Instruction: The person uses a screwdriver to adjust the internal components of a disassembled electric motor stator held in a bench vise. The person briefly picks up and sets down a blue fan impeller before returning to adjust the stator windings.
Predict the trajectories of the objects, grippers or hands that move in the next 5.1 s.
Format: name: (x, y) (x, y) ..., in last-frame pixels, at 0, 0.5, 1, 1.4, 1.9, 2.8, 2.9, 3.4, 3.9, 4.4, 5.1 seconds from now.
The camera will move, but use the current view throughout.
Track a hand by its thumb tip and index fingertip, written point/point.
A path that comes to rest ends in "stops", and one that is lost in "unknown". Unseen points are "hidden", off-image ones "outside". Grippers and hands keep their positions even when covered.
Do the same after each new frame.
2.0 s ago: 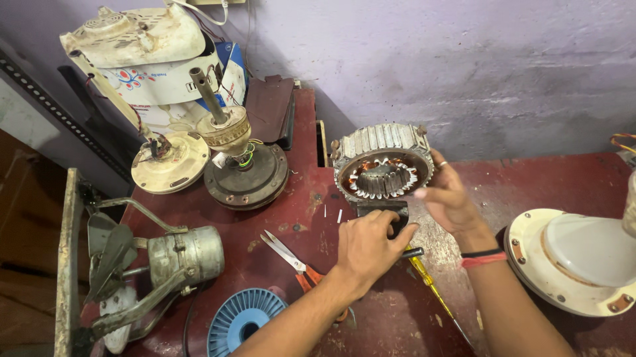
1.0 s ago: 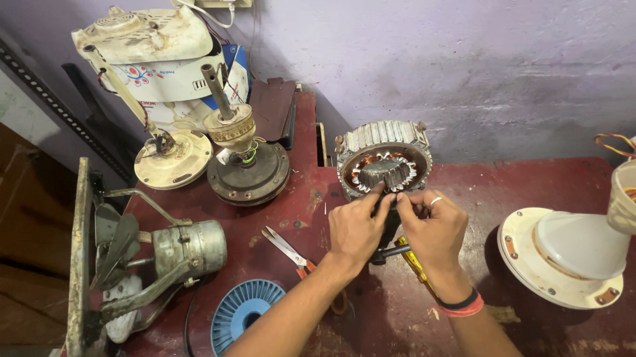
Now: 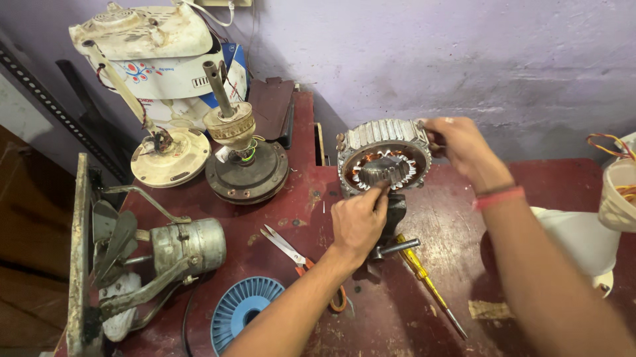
left hand: (386, 192)/(386, 182) (385, 190)/(384, 179) (385, 198)/(392, 188) (386, 198)/(392, 191) (385, 201)/(388, 193) (384, 206)/(391, 193) (384, 206)/(391, 192) (385, 206)/(392, 194) (384, 203)/(387, 190) (397, 208)/(380, 169) (387, 196)/(381, 166)
right hand: (427, 123)/(428, 132) (387, 128)/(388, 134) (392, 132)/(392, 139) (390, 136)/(390, 143) (390, 137)/(390, 144) (404, 193)/(417, 142) (399, 190)/(411, 137) (401, 190)/(410, 143) (417, 195)/(432, 181) (401, 193)/(406, 189) (399, 190)/(398, 193)

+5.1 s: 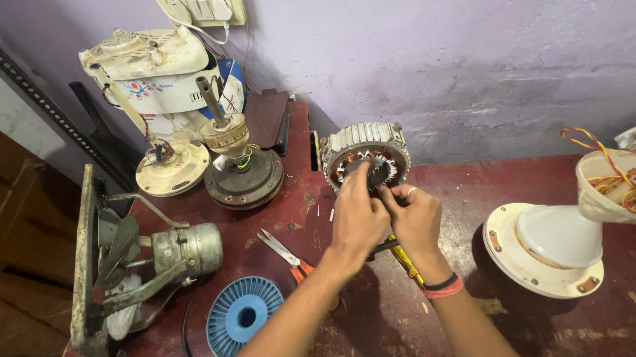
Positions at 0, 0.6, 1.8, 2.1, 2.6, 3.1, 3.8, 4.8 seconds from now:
left hand: (371, 194)/(365, 164) (399, 209)/(380, 203) (397, 197)/(380, 199) (383, 194)/(381, 208) (384, 194)/(383, 211) (390, 199)/(388, 216) (397, 198)/(392, 211) (393, 212)/(393, 214)
right hand: (384, 188)/(385, 191) (427, 149)/(403, 145) (419, 127)/(384, 146) (422, 129)/(383, 152) (431, 129)/(385, 155) (434, 131)/(389, 161) (437, 135)/(390, 157) (429, 150)/(386, 156)

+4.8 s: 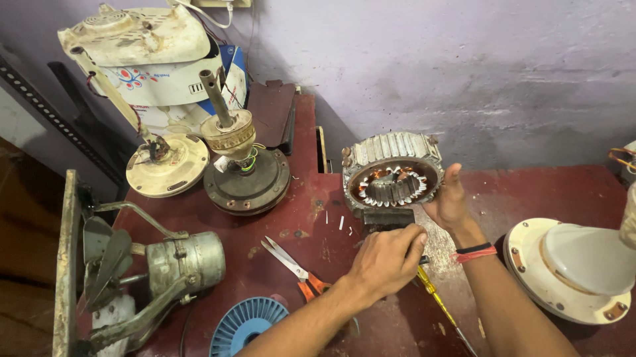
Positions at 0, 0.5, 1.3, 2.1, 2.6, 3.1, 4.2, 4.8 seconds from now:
left hand: (422, 236)/(420, 237) (418, 236)/(415, 238) (422, 239)/(417, 242) (399, 225)/(398, 210) (392, 220)/(397, 211) stops
right hand: (459, 164)/(407, 166) (458, 166)/(408, 163) (400, 207)/(401, 177) (399, 208)/(401, 177) (417, 212)/(454, 183) (414, 211)/(419, 216) (399, 208)/(401, 174) (400, 211)/(400, 173)

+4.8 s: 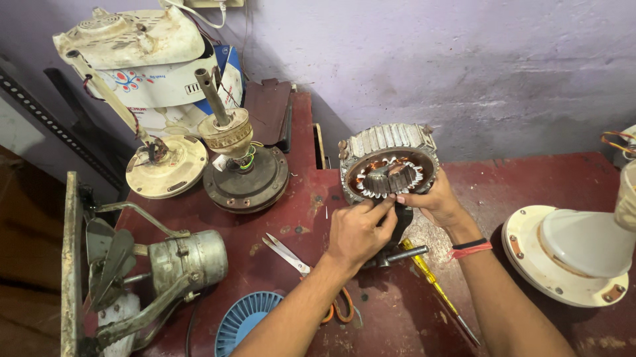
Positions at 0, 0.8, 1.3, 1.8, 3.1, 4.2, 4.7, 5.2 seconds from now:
left hand: (393, 208)/(393, 196) (393, 210)/(394, 199) (395, 210)/(394, 203) (396, 213)/(395, 203) (419, 217)/(404, 206) (438, 307)/(441, 303) (452, 344)/(441, 329) (402, 218)/(393, 220)
right hand: (399, 200)/(398, 163) (406, 196)/(407, 157) (404, 199)/(405, 163) (409, 196)/(407, 161) (410, 193)/(407, 162) (410, 195)/(405, 161) (408, 195)/(406, 158) (401, 200)/(404, 162)

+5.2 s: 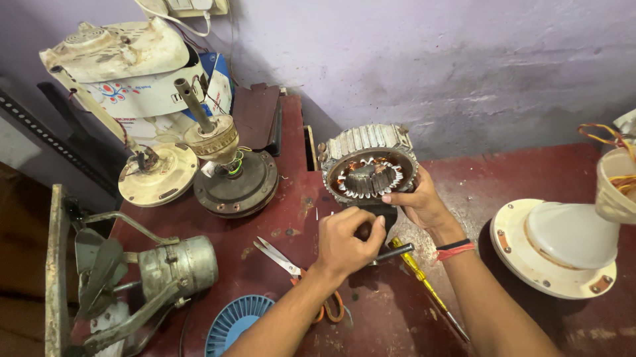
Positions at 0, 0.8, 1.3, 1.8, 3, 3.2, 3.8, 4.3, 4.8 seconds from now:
thin copper winding wire: hidden (402, 228) (421, 288) hidden (415, 250) (414, 220) (390, 180) (382, 181) (392, 215)
left hand: (382, 218)/(375, 221) (373, 211)/(376, 194) (385, 219)/(394, 196) (388, 238)/(411, 214) (380, 227)/(396, 205) (373, 222)/(384, 203) (364, 224)/(373, 203) (363, 223)/(374, 196) (364, 220)/(371, 188)
right hand: (385, 200)/(387, 162) (405, 230)/(405, 232) (423, 296)/(420, 293) outside (423, 265)/(415, 248) (419, 226)/(414, 215) (393, 183)/(399, 173) (384, 183)/(392, 175) (396, 224)/(398, 210)

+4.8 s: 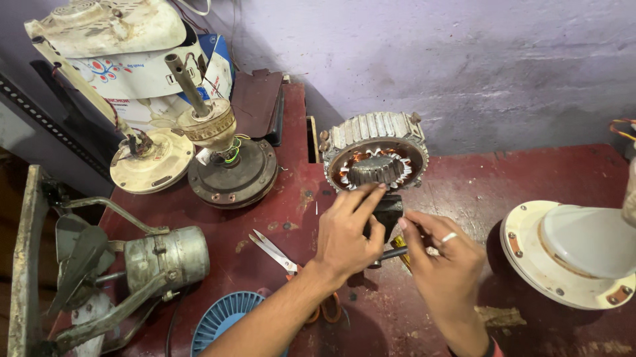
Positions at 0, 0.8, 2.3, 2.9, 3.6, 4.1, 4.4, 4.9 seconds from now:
thin copper winding wire: (401, 216) (378, 207) (384, 194) (389, 195) hidden hidden hidden hidden
left hand: (370, 220)/(380, 185) (355, 214)/(363, 191) (371, 217)/(381, 189) (370, 219)/(376, 178) (372, 224)/(376, 171) (376, 215)/(377, 183) (405, 222)/(389, 210) (384, 203)/(382, 195)
right hand: (405, 226)/(409, 211) (381, 211)/(386, 202) (388, 199)/(390, 192) (394, 197)/(401, 190) (410, 192)/(422, 128) (399, 194)/(399, 148) (394, 194)/(390, 152) (394, 192)/(389, 151)

